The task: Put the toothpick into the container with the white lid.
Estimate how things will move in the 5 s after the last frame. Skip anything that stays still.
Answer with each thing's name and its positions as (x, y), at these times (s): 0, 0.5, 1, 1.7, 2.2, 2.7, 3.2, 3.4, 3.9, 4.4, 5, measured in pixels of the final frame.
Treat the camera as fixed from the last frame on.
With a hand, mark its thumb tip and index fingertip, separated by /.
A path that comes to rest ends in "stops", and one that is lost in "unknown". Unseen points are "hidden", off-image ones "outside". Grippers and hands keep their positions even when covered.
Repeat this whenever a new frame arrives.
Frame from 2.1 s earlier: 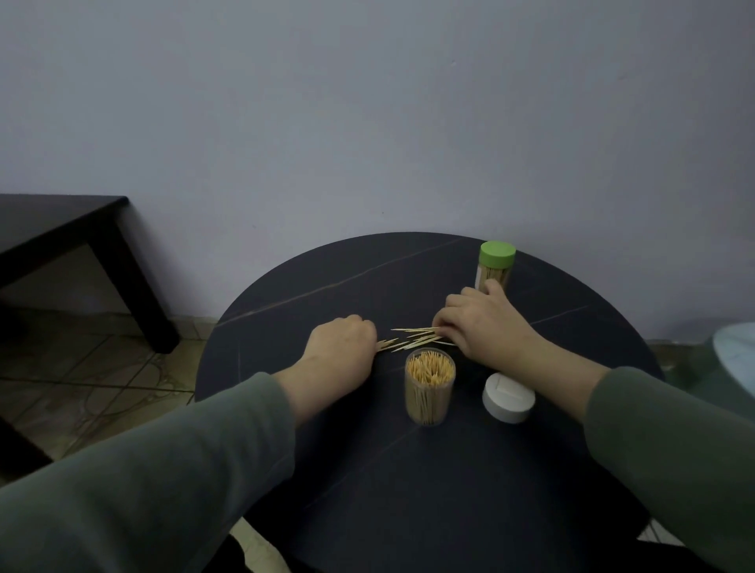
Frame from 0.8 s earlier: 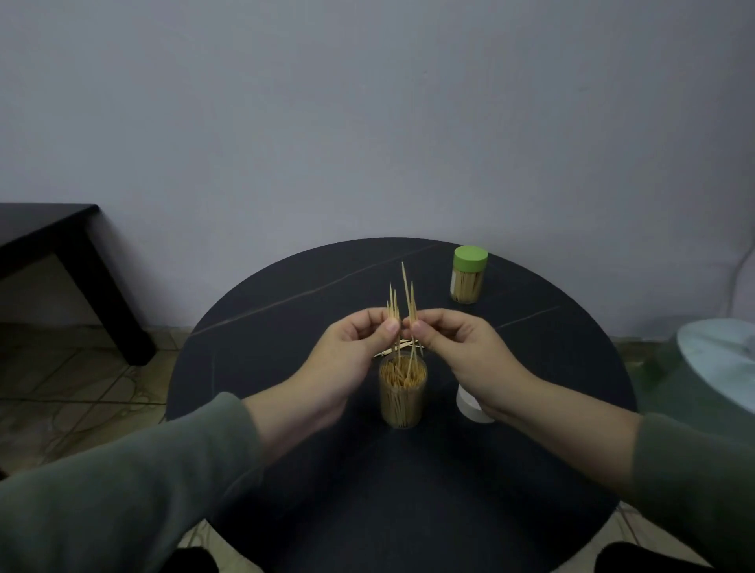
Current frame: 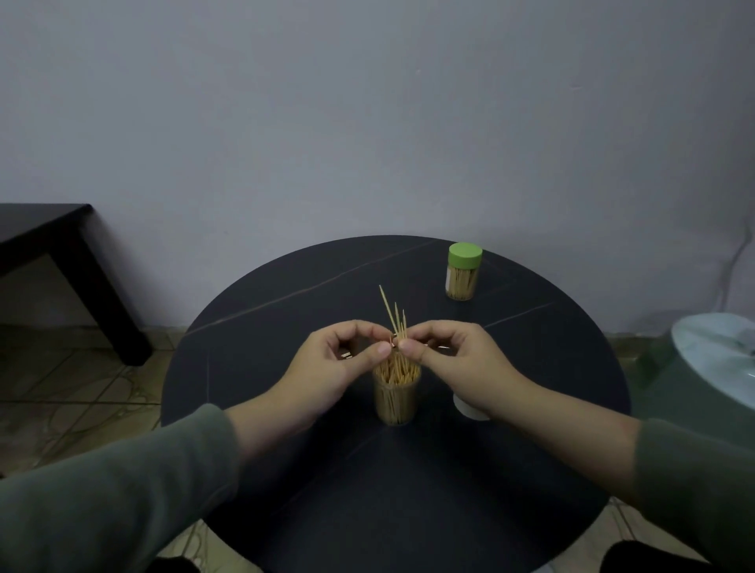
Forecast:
bunch of toothpicks: hidden hidden hidden hidden hidden (335, 346) (346, 342) (357, 345) (370, 349) (370, 350) (375, 304)
bunch of toothpicks: hidden hidden (404, 337) (404, 337) (404, 337) (404, 337) (392, 336) (396, 333) (399, 340) (406, 343) (411, 298)
left hand: (395, 349)/(394, 337) (399, 327)/(415, 325) (395, 358)/(407, 314) (397, 377)/(413, 347) (397, 372)/(411, 335) (351, 348)/(330, 312) (334, 337)/(337, 338) (366, 347)/(353, 342) (368, 342)/(362, 341) (364, 344)/(363, 330) (369, 305)/(376, 310)
right hand: (399, 347)/(391, 342) (396, 371)/(387, 330) (389, 390)/(384, 357) (388, 383)/(382, 348) (392, 382)/(389, 347) (423, 335)/(409, 313) (406, 335)/(403, 332) (397, 335)/(386, 316) (409, 335)/(407, 329) (420, 339)/(423, 324) (418, 307)/(409, 307)

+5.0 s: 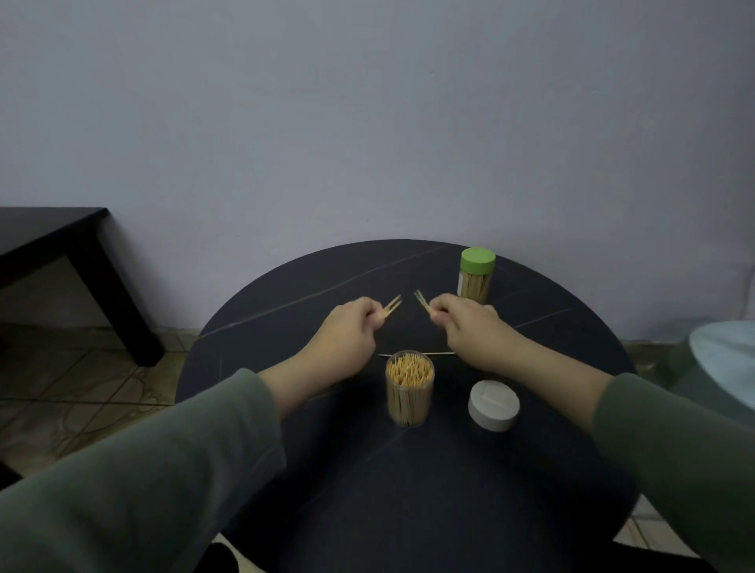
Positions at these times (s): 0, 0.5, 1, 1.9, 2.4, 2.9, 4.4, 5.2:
bunch of toothpicks: (387, 310) (402, 317) (404, 348) hidden hidden hidden hidden hidden
bunch of toothpicks: (426, 305) (430, 313) (419, 358) hidden hidden hidden hidden hidden
toothpick: (382, 354) hidden hidden hidden hidden hidden (357, 368) (371, 366)
toothpick: (438, 353) (438, 353) (438, 353) (438, 353) (438, 353) hidden (404, 357) (414, 331)
left hand: (381, 311)/(388, 315) (404, 316)/(429, 324) (402, 352)/(413, 355) (401, 378)/(419, 345) (400, 386)/(411, 348) (405, 389)/(426, 354) (350, 361)/(353, 362) (360, 360)/(356, 345)
right hand: (430, 313)/(421, 312) (418, 314)/(402, 315) (407, 355)/(405, 350) (404, 399)/(396, 353) (403, 401)/(397, 352) (409, 410)/(401, 362) (409, 351)/(414, 342) (422, 340)/(420, 330)

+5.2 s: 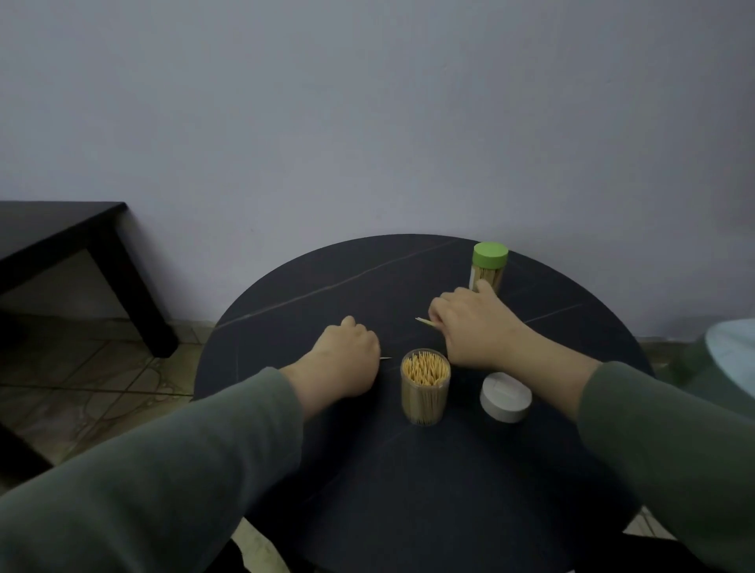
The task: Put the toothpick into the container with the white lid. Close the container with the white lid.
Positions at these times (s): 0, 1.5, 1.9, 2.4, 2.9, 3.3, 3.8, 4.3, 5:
clear toothpick container: (425, 388) (428, 378) (427, 378) (427, 367) (443, 338) (465, 330) (457, 353) (448, 351) (446, 340)
white lid: (512, 412) (512, 412) (512, 412) (512, 412) (512, 412) (515, 401) (485, 335) (458, 322) (452, 311)
toothpick: (428, 323) (451, 350) hidden hidden hidden hidden hidden hidden hidden
left hand: (372, 352)/(369, 337) (420, 348)/(435, 314) (441, 353)/(442, 349) (435, 354)/(437, 313) (464, 372)/(471, 357) (521, 422)/(510, 394) (493, 350)/(492, 320) (466, 338)/(469, 298) (455, 345)/(446, 287)
right hand: (434, 333)/(433, 323) (422, 386)/(413, 345) (422, 375)/(418, 345) (423, 375)/(418, 340) (441, 359)/(432, 328) (458, 341)/(461, 313) (466, 349)/(460, 315) (446, 353)/(442, 324) (482, 300)/(486, 269)

